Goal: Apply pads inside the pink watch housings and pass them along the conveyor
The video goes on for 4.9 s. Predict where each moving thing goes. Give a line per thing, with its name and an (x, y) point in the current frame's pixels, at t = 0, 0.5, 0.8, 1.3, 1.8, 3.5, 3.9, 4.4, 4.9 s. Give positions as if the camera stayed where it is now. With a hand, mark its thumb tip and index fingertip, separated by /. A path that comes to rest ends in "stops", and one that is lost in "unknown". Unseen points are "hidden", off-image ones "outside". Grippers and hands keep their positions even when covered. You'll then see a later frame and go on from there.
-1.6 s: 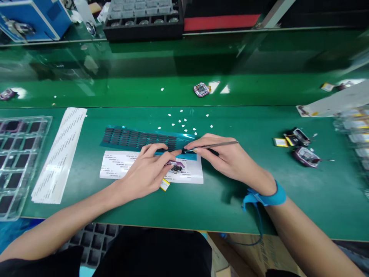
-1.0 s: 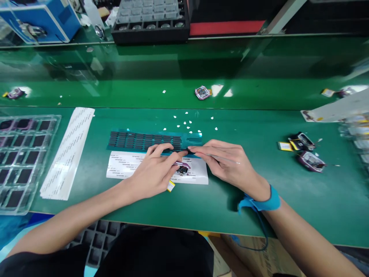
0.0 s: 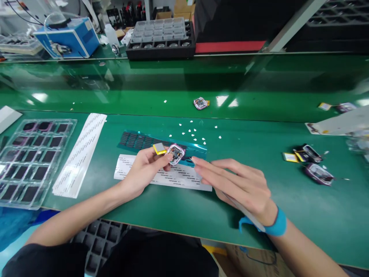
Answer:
metal tweezers: (236, 206) (218, 206) (217, 206) (217, 200) (228, 196) hidden (228, 96) (235, 104) (229, 120)
pink watch housing with battery: (175, 154) (168, 154) (172, 157) (177, 158) (177, 156) (131, 116) (116, 86) stops
pink watch housing with battery: (200, 103) (200, 103) (200, 103) (200, 103) (200, 103) (200, 103) (200, 103) (150, 114) (119, 125)
left hand: (177, 155)/(172, 157) (173, 157)/(156, 160) (175, 160)/(158, 163) (180, 163)/(175, 152) (181, 162)/(174, 150) (141, 107)/(138, 110) (158, 90)/(154, 86) (155, 103)/(156, 106) (143, 117)/(146, 124)
right hand: (207, 174)/(191, 166) (194, 182)/(183, 178) (190, 184)/(180, 180) (192, 181)/(180, 171) (197, 177)/(186, 169) unknown

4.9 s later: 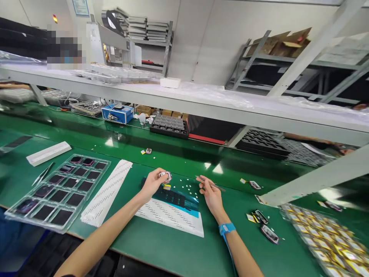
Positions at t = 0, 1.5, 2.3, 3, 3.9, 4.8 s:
metal tweezers: (211, 184) (217, 215) (220, 226) (222, 218) (211, 211) (211, 211)
pink watch housing with battery: (165, 176) (185, 214) (187, 219) (184, 211) (187, 211) (188, 210)
left hand: (172, 174)/(168, 176) (185, 217)/(185, 217) (186, 222)/(190, 219) (187, 210)/(191, 214) (190, 222)/(197, 208) (190, 220)/(197, 208)
right hand: (205, 179)/(198, 176) (207, 211)/(202, 217) (208, 219)/(205, 234) (214, 210)/(206, 215) (201, 205)/(194, 210) (202, 204)/(194, 210)

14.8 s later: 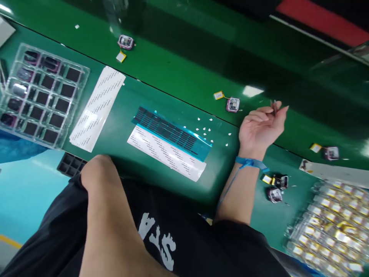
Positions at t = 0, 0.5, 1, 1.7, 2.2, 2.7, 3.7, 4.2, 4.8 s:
metal tweezers: (274, 108) (276, 107) (277, 109) (291, 110) hidden hidden hidden hidden (337, 143)
right hand: (282, 106)/(287, 110) (284, 108)/(291, 104) (286, 98)/(279, 101) (317, 89)/(285, 98) unknown

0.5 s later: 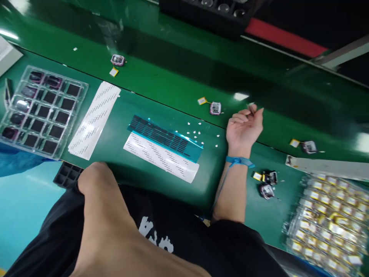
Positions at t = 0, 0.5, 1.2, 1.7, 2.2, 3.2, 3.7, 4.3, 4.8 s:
metal tweezers: (253, 110) (252, 111) (261, 112) hidden hidden (302, 189) (298, 185) (266, 133) (254, 174)
pink watch housing with battery: (215, 109) (215, 109) (209, 108) hidden hidden (219, 106) (221, 128) (220, 110) (228, 112)
right hand: (259, 110)/(263, 107) (258, 102)/(253, 105) (276, 94)/(254, 102) unknown

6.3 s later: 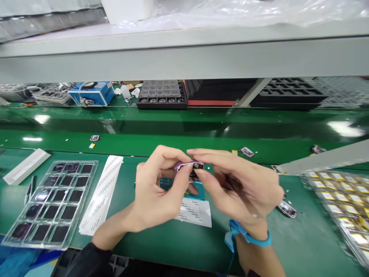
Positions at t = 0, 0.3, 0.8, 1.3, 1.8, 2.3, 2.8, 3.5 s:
metal tweezers: (232, 185) (232, 206) (221, 208) (230, 204) (220, 206) (230, 183) (246, 181) (234, 230)
pink watch housing with battery: (190, 170) (188, 172) (189, 170) (190, 172) (189, 172) (193, 175) (199, 185) (158, 233)
left hand: (192, 167)/(189, 166) (190, 168)/(191, 169) (189, 167)/(191, 166) (193, 164)/(191, 164) (191, 166)/(197, 168) (198, 169)/(196, 170) (209, 190)/(204, 181) (158, 230)/(163, 228)
right hand: (197, 166)/(191, 160) (200, 164)/(194, 163) (208, 172)/(195, 166) (210, 169)/(199, 166) (217, 178)/(193, 168) (203, 161)/(194, 165) (209, 166)/(193, 175) (223, 223)/(213, 221)

